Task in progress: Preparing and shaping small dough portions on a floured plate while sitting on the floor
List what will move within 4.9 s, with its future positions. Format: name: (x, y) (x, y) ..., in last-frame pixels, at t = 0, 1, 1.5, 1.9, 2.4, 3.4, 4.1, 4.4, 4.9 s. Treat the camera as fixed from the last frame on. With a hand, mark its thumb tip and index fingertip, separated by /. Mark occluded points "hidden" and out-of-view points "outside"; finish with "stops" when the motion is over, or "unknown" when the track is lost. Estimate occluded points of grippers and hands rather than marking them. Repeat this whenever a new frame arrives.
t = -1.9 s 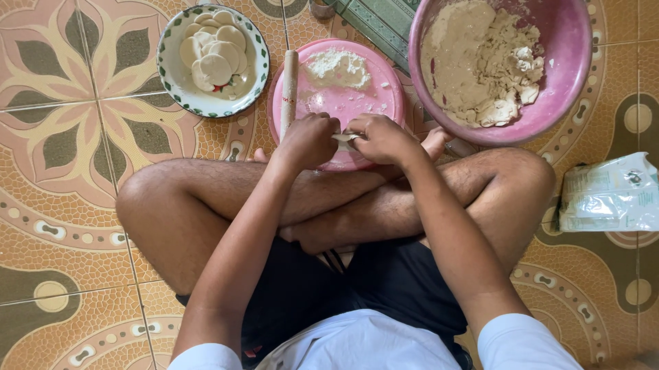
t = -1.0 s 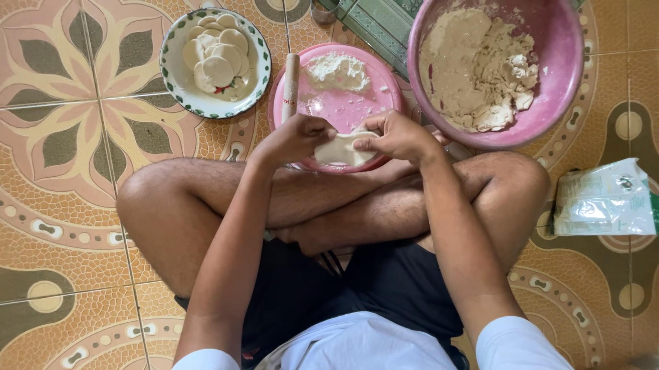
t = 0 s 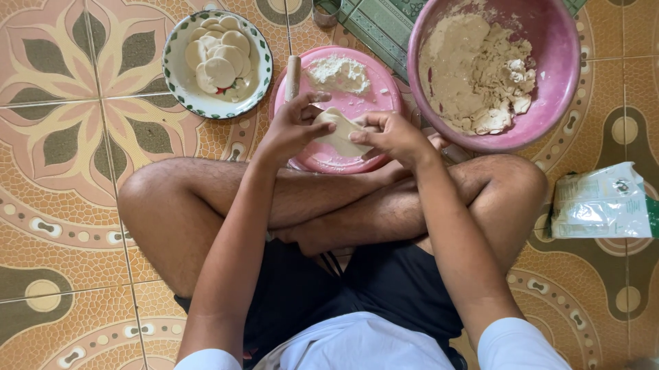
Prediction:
flattened piece of dough: (343, 133) (366, 121) (344, 130) (341, 131) (345, 123) (342, 130) (342, 116) (316, 91) (308, 89)
left hand: (338, 130)/(329, 96) (333, 110)/(329, 99) (320, 96)/(349, 111) (339, 123)/(342, 96) (341, 127)/(339, 122) (336, 116)/(337, 126) (339, 111)/(334, 109) (311, 96)/(311, 82) (303, 92)/(300, 74)
right hand: (353, 136)/(357, 132) (365, 124)/(363, 116) (356, 127)/(357, 104) (349, 128)/(356, 113) (354, 120)/(360, 115) (347, 122)/(353, 122) (349, 108)/(353, 100) (362, 116)/(362, 107) (337, 156)/(362, 113)

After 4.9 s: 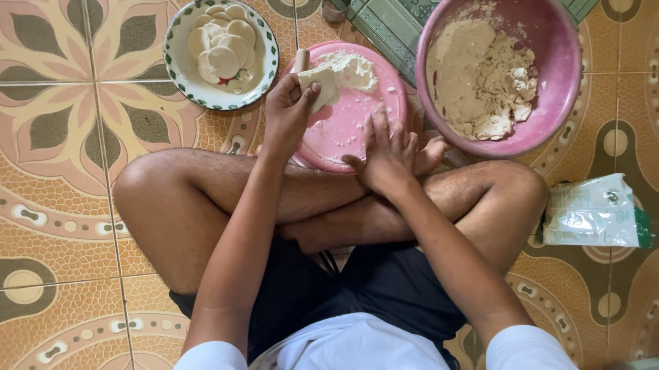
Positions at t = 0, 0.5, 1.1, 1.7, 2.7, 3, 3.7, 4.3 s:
left hand: (316, 89)/(313, 70) (317, 88)/(314, 74) (320, 90)/(317, 74) (323, 88)/(323, 82) (312, 76)/(312, 77) (316, 80)/(316, 73) stops
right hand: (343, 155)/(371, 114) (355, 142)/(367, 118) (373, 134)/(369, 136) (329, 144)/(371, 93) (360, 78)/(365, 76) (361, 80)/(374, 98) (339, 136)/(354, 104) (345, 177)/(350, 144)

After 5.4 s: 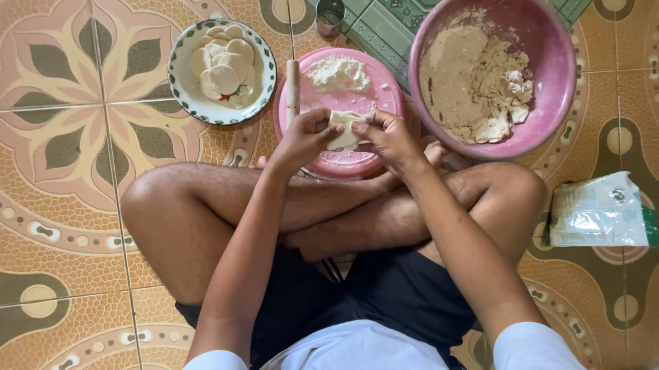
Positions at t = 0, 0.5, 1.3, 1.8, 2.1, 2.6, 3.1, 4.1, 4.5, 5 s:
small wooden rolling pin: (292, 102) (292, 102) (292, 102) (292, 102) (288, 100) (279, 97) (320, 115) (338, 121) (344, 131) (345, 124)
left hand: (343, 128)/(337, 126) (332, 105)/(341, 109) (343, 126)/(333, 110) (327, 120)/(324, 103) (299, 132)/(279, 113) (294, 128)/(279, 108) (307, 131)/(308, 115) (337, 132)/(323, 101) (338, 127)/(319, 98) (334, 115)/(318, 85)
right hand: (354, 122)/(361, 125) (351, 119)/(355, 114) (348, 125)/(352, 126) (366, 114)/(368, 111) (350, 99)/(358, 88) (341, 98)/(357, 109) (361, 102)/(373, 94) (346, 141)/(359, 103) (341, 140)/(360, 105) (336, 129)/(355, 90)

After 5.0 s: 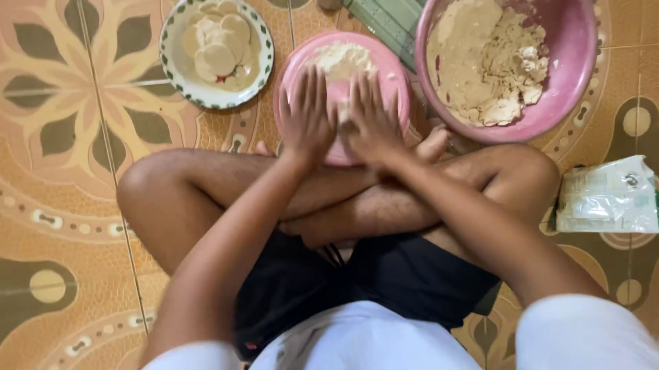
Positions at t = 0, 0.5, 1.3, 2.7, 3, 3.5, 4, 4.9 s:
flattened piece of dough: (342, 115) (342, 115) (342, 115) (342, 115) (342, 115) (342, 115) (342, 115) (334, 138)
small wooden rolling pin: (341, 110) (343, 95) (341, 123) (341, 91) (339, 132) (349, 144) (285, 83) (299, 86)
left hand: (334, 102)/(316, 72) (338, 88)/(326, 56) (333, 107)/(321, 76) (335, 66)/(324, 33) (343, 127)/(328, 93) (331, 160)/(329, 147) (295, 108)/(277, 106) (319, 114)/(324, 95)
right hand: (336, 117)/(355, 76) (345, 97)/(361, 59) (347, 123)/(361, 92) (339, 85)/(356, 49) (342, 139)/(349, 108) (387, 117)/(372, 99) (369, 104)/(365, 110) (340, 125)/(347, 113)

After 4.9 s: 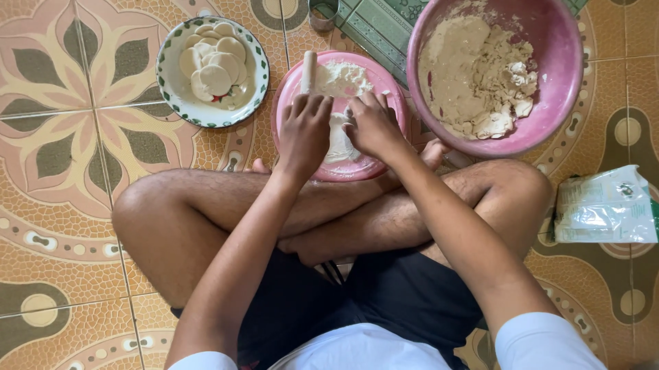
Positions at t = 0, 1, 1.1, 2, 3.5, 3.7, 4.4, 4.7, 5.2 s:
left hand: (326, 116)/(330, 97) (328, 125)/(333, 120) (327, 126)/(332, 120) (327, 127)/(330, 124) (322, 136)/(327, 132) (322, 136)/(326, 132) (322, 139)/(328, 134) stops
right hand: (347, 126)/(353, 115) (351, 135)/(350, 120) (356, 134)/(351, 121) (350, 139)/(349, 126) (345, 146)/(346, 138) (345, 146)/(345, 139) (343, 148)/(345, 141) (344, 151)/(344, 144) (342, 153)/(345, 146)

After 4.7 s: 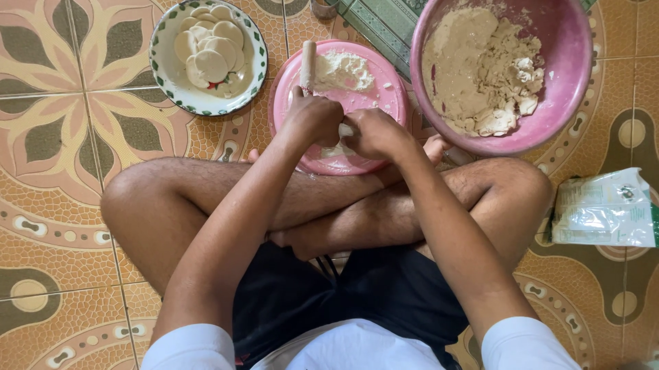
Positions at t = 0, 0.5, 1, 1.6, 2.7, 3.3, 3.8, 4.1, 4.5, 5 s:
flattened piece of dough: (342, 139) (343, 139) (343, 139) (344, 139) (359, 122) (350, 123) (348, 119) (350, 129) (348, 132) (346, 137)
left hand: (324, 133)/(330, 129) (324, 135)/(328, 131) (325, 131)/(329, 130) (322, 134)/(328, 133) (345, 119)/(350, 115) (342, 133)/(336, 128) (340, 136)/(339, 109) (340, 142)/(342, 113) (341, 131)/(335, 109) (338, 131)/(332, 108)
right hand: (346, 145)/(347, 137) (345, 147)/(348, 140) (347, 145)/(352, 139) (348, 150)/(353, 142) (367, 128)/(366, 119) (357, 120)/(362, 119) (355, 118)/(360, 110) (351, 129)/(359, 113) (357, 114)/(365, 109) (356, 124)/(360, 120)

